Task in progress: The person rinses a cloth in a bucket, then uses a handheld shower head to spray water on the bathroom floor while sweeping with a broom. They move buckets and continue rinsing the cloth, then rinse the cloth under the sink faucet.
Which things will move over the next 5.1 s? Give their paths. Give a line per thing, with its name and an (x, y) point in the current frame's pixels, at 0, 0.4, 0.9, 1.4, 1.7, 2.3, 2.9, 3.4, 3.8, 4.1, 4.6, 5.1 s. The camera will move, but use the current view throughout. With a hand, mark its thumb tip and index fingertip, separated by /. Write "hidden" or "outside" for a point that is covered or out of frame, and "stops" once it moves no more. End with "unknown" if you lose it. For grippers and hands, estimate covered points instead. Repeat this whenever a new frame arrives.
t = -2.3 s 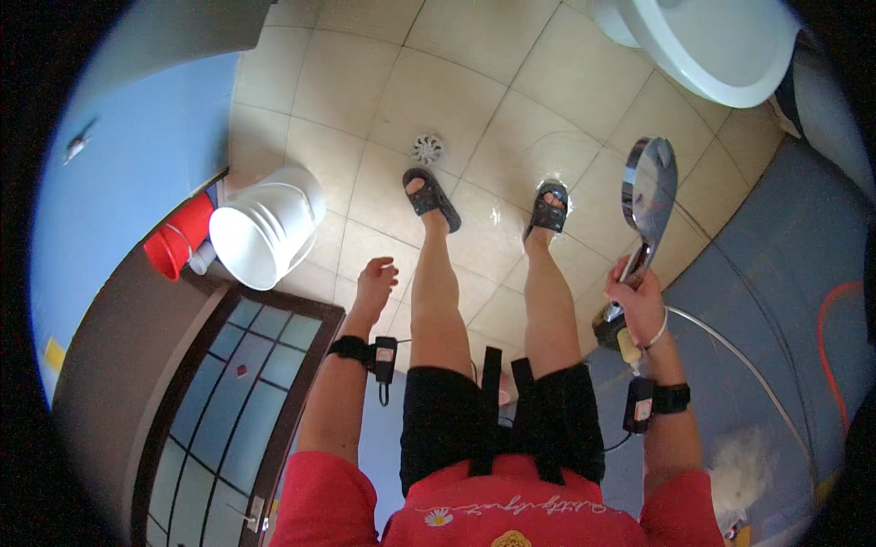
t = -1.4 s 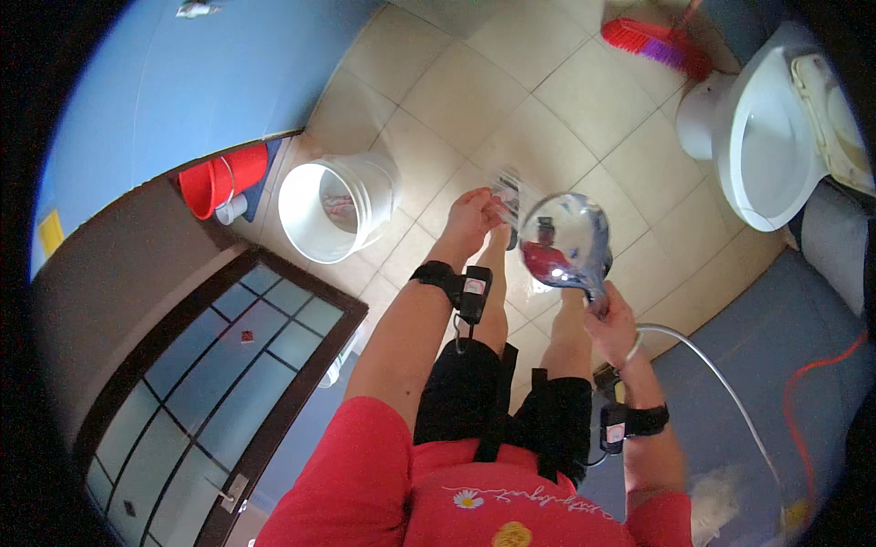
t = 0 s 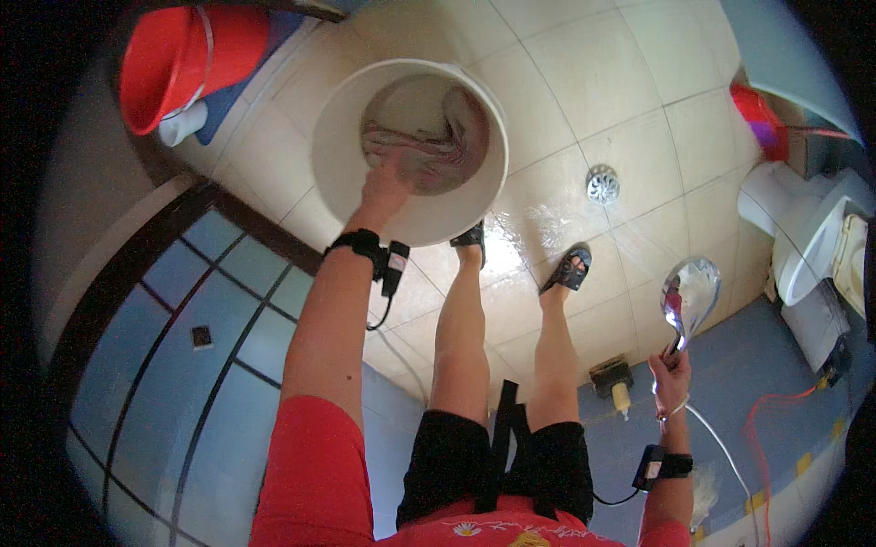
chrome handheld shower head: (688, 298) (678, 313) (708, 317) (748, 368) (805, 419) hidden hidden hidden hidden hidden hidden hidden
pink and grey cloth: (435, 145) (449, 146) (441, 213) (437, 209) (464, 159) stops
left hand: (414, 180)/(399, 154) (446, 193)/(435, 175) (425, 288)/(415, 274) (402, 272)/(381, 252) (387, 303)/(379, 287) (452, 388)/(445, 372) (492, 246)/(484, 227) unknown
right hand: (653, 358)/(663, 351) (650, 362)/(658, 359) (672, 368)/(679, 360) (714, 412)/(722, 415) (769, 450)/(773, 450) unknown

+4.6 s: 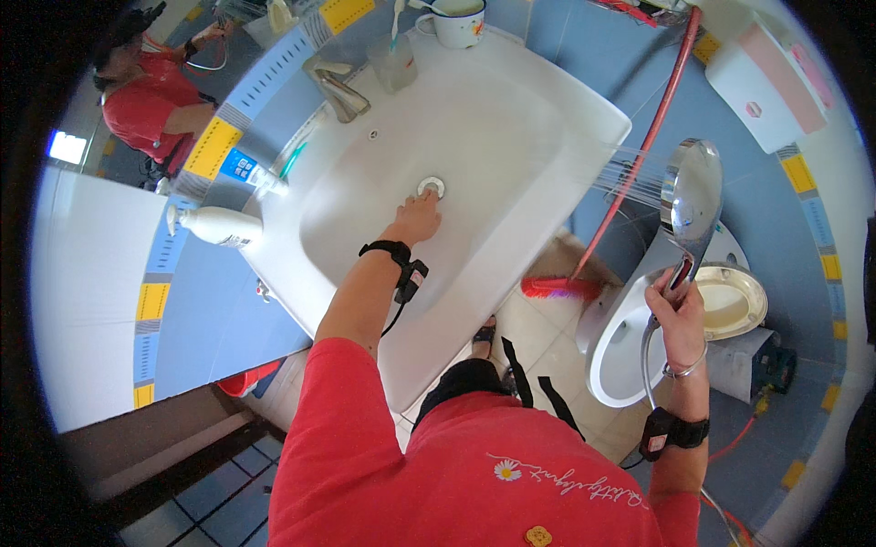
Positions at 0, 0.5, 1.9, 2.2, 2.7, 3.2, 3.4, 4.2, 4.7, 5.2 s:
chrome handheld shower head: (691, 202) (674, 159) (774, 249) (706, 273) (723, 268) (634, 320) (585, 375) (439, 485) (555, 434) (629, 436)
left hand: (436, 217)/(433, 198) (432, 208)/(435, 197) (415, 345)/(382, 326) (419, 343)/(381, 323) (442, 352)/(385, 328) (452, 345)/(397, 323) (464, 357)/(439, 334) (381, 482)/(383, 476) (417, 546)/(417, 545) (349, 457)/(347, 451)
right hand: (651, 292)/(661, 287) (633, 258)/(643, 250) (707, 324)/(713, 319) (671, 358)/(680, 349) (677, 338)/(686, 332) (614, 391)/(620, 382) (580, 430)/(585, 421) (481, 514)/(487, 513) (569, 468)/(579, 465) (604, 469)/(612, 468)

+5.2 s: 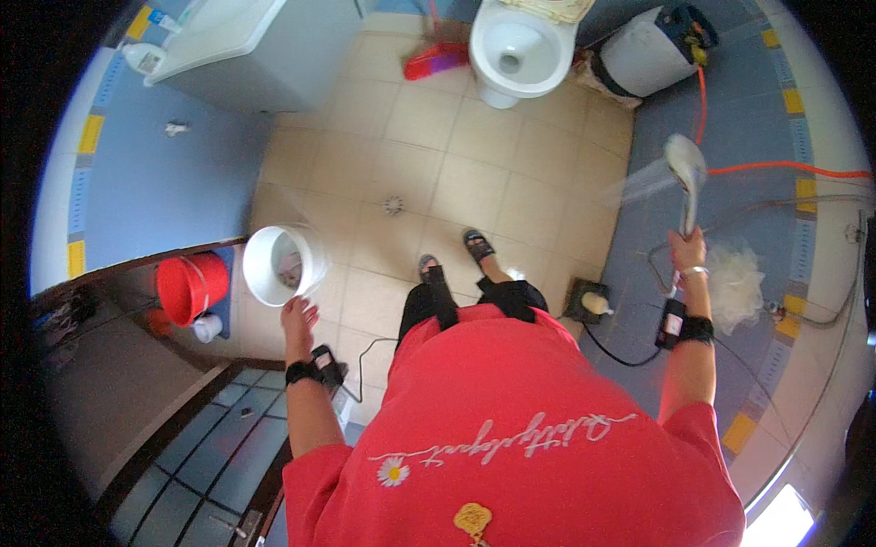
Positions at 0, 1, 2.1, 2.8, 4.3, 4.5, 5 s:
chrome handheld shower head: (687, 171) (602, 156) (683, 239) (720, 304) (692, 335) (681, 358) (667, 385)
left hand: (298, 300)/(298, 296) (333, 314)/(332, 312) (360, 175)/(360, 175) (434, 125)/(432, 124) (548, 129)/(548, 130) (571, 139)/(570, 139) (567, 171)/(564, 169)
right hand: (671, 233)/(680, 234) (577, 237)/(585, 230) (660, 282)/(664, 295) (676, 321)/(675, 330) (658, 343)/(657, 353) (649, 355)/(645, 366) (634, 371)/(626, 383)

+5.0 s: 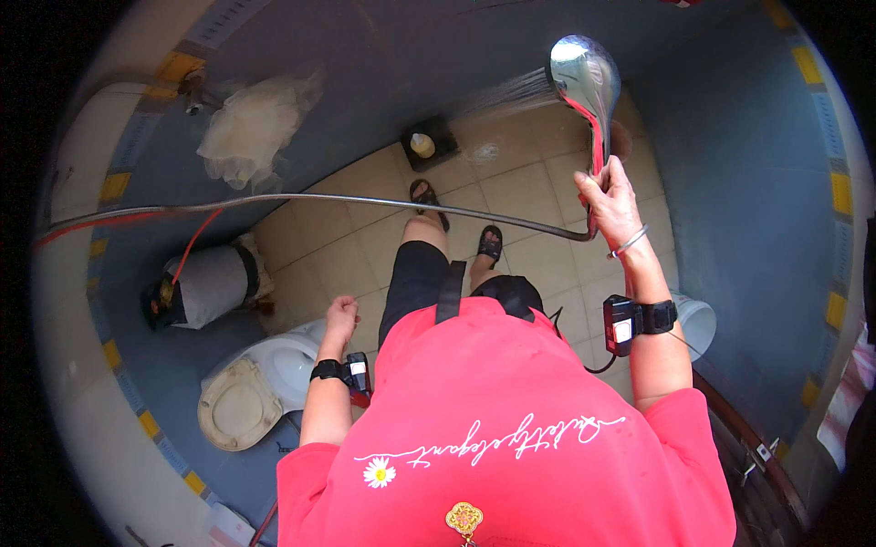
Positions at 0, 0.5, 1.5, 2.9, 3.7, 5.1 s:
chrome handheld shower head: (586, 85) (582, 86) (552, 135) (579, 58) (555, 67) (494, 62)
left hand: (354, 303)/(353, 300) (344, 304)/(343, 302) (353, 227)/(353, 227) (590, 113)/(573, 114) (537, 111)/(526, 102) (480, 113)/(488, 104)
right hand: (576, 178)/(598, 188) (570, 179)/(591, 186) (570, 214)/(583, 214) (559, 169)/(584, 137) (553, 454)/(554, 454) (374, 533)/(368, 532)

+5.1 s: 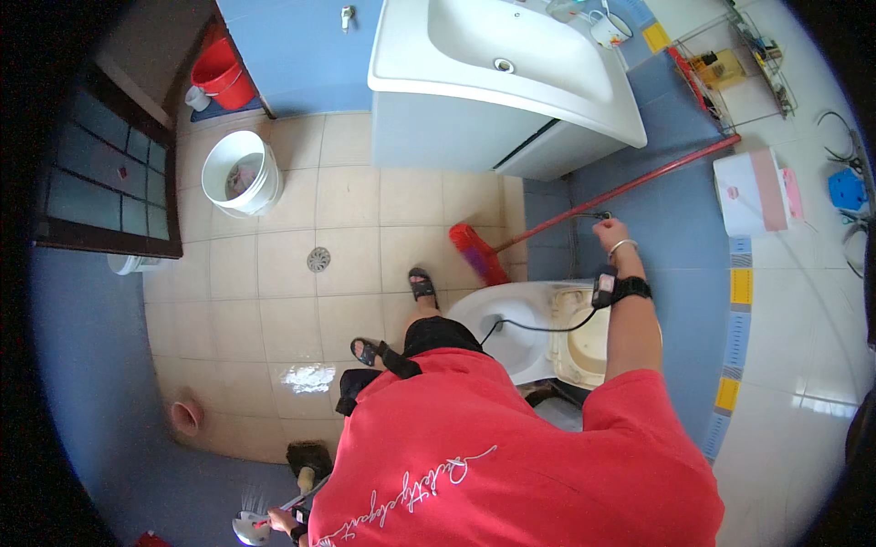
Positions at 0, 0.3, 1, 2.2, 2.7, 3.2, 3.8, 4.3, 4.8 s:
chrome handheld shower head: (253, 526) (248, 535) (239, 521) (261, 526) (267, 526) (266, 531) (259, 535) (237, 534) (230, 529)
red broom: (582, 208) (581, 220) (575, 236) (263, 260) (198, 315) (174, 354) (170, 379) (146, 375) (160, 399)
small pink pot: (186, 416) (186, 416) (186, 416) (186, 416) (186, 416) (186, 416) (186, 416) (186, 416) (241, 481)
left hand: (266, 503)/(261, 505) (278, 514)/(272, 518) (266, 501)/(269, 508) (271, 508)/(274, 515) (274, 510)/(275, 513) (269, 517)/(270, 517) (261, 527)/(263, 527) (238, 526)/(239, 526) (231, 524)/(235, 526)
right hand: (592, 226)/(598, 226) (626, 198)/(629, 195) (648, 214)/(651, 213) (365, 201)/(372, 192) (232, 242)/(241, 234) (165, 297)/(169, 281) (150, 362)/(147, 346) (121, 349)/(122, 336) (146, 396)/(144, 383)

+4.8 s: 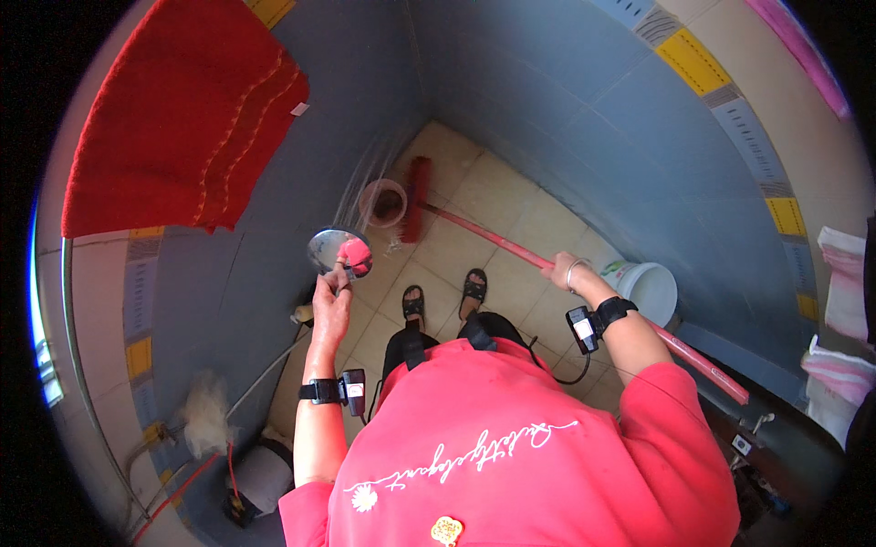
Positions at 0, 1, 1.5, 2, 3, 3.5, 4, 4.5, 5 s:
chrome handheld shower head: (339, 256) (349, 259) (339, 264) (344, 268) (342, 263) (354, 264) (353, 265) (370, 257) (391, 284)
red broom: (527, 256) (534, 244) (521, 226) (531, 241) (508, 260) (494, 336) (504, 269) (507, 378) (556, 378)
left hand: (347, 286)/(341, 281) (354, 286)/(351, 287) (349, 291)/(347, 289) (356, 294)/(350, 292) (350, 294)/(343, 293) (356, 298)/(352, 293) (354, 298)/(351, 293) (365, 297)/(362, 291) (387, 328)/(386, 324)
right hand: (543, 271)/(556, 269) (583, 299)/(585, 303) (572, 302)/(575, 295) (565, 302)/(568, 300) (549, 324)/(551, 308) (529, 413)/(532, 396) (520, 330)/(524, 317) (508, 439)/(512, 431) (545, 447)/(552, 436)

